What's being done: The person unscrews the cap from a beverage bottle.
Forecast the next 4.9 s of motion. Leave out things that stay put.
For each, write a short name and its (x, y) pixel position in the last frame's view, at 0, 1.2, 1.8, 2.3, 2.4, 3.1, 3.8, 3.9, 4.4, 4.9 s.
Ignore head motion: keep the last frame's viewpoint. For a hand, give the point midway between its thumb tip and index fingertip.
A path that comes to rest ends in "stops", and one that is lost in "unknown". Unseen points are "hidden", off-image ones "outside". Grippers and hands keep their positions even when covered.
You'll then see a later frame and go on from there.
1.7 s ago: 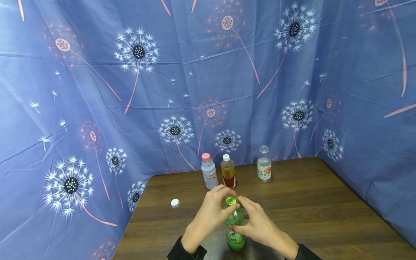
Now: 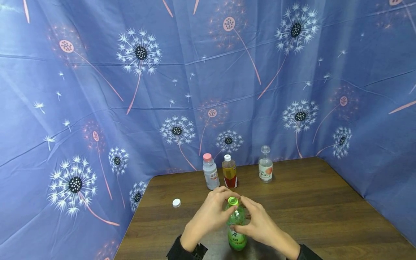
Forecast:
left hand: (241, 205) (238, 206) (238, 207) (238, 207) stops

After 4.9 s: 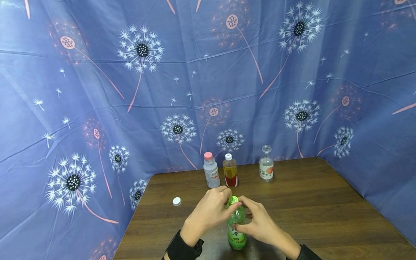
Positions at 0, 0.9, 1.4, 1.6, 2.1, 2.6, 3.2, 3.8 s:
green tea bottle: (237, 226) (236, 226) (236, 226) (236, 226) (236, 226) (236, 227) (238, 222) (249, 198)
green bottle cap: (233, 200) (232, 201) (233, 199) (233, 200) (232, 200) (233, 200) (236, 196) (248, 175)
left hand: (236, 208) (238, 206) (234, 207) (235, 207) (236, 208) (236, 207) (224, 214) (210, 225)
right hand: (233, 218) (232, 218) (233, 218) (233, 218) (232, 218) (232, 217) (235, 210) (248, 187)

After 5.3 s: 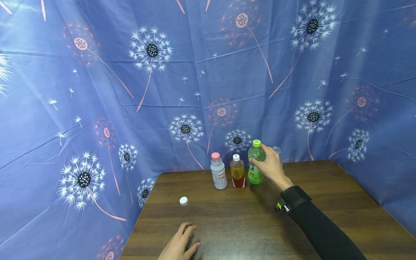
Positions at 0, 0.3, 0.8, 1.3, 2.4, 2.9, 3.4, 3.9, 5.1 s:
clear bottle with white label: (277, 155) (277, 155) (277, 155) (277, 155) (277, 155) (277, 155) (276, 164) (278, 164) (261, 175)
left hand: (199, 239) (198, 241) (197, 244) (197, 245) (199, 247) (199, 250) (200, 250) (200, 248) (203, 245)
right hand: (257, 151) (256, 152) (257, 156) (257, 155) (280, 145) (284, 160) (281, 163) (283, 163) (271, 179)

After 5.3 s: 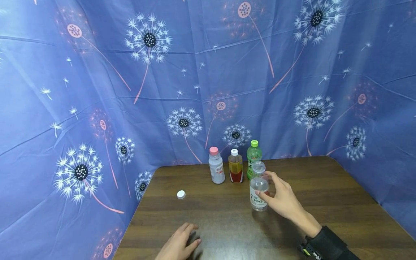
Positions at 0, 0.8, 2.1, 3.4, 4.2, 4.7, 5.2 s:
clear bottle with white label: (259, 188) (242, 220) (240, 223) stops
white bottle cap: (181, 194) (181, 194) (181, 194) (184, 196) (214, 193) (234, 204) (237, 206)
left hand: (200, 239) (200, 240) (188, 191) (185, 200) (221, 195) (243, 206) (247, 207)
right hand: (262, 184) (242, 215) (241, 224) stops

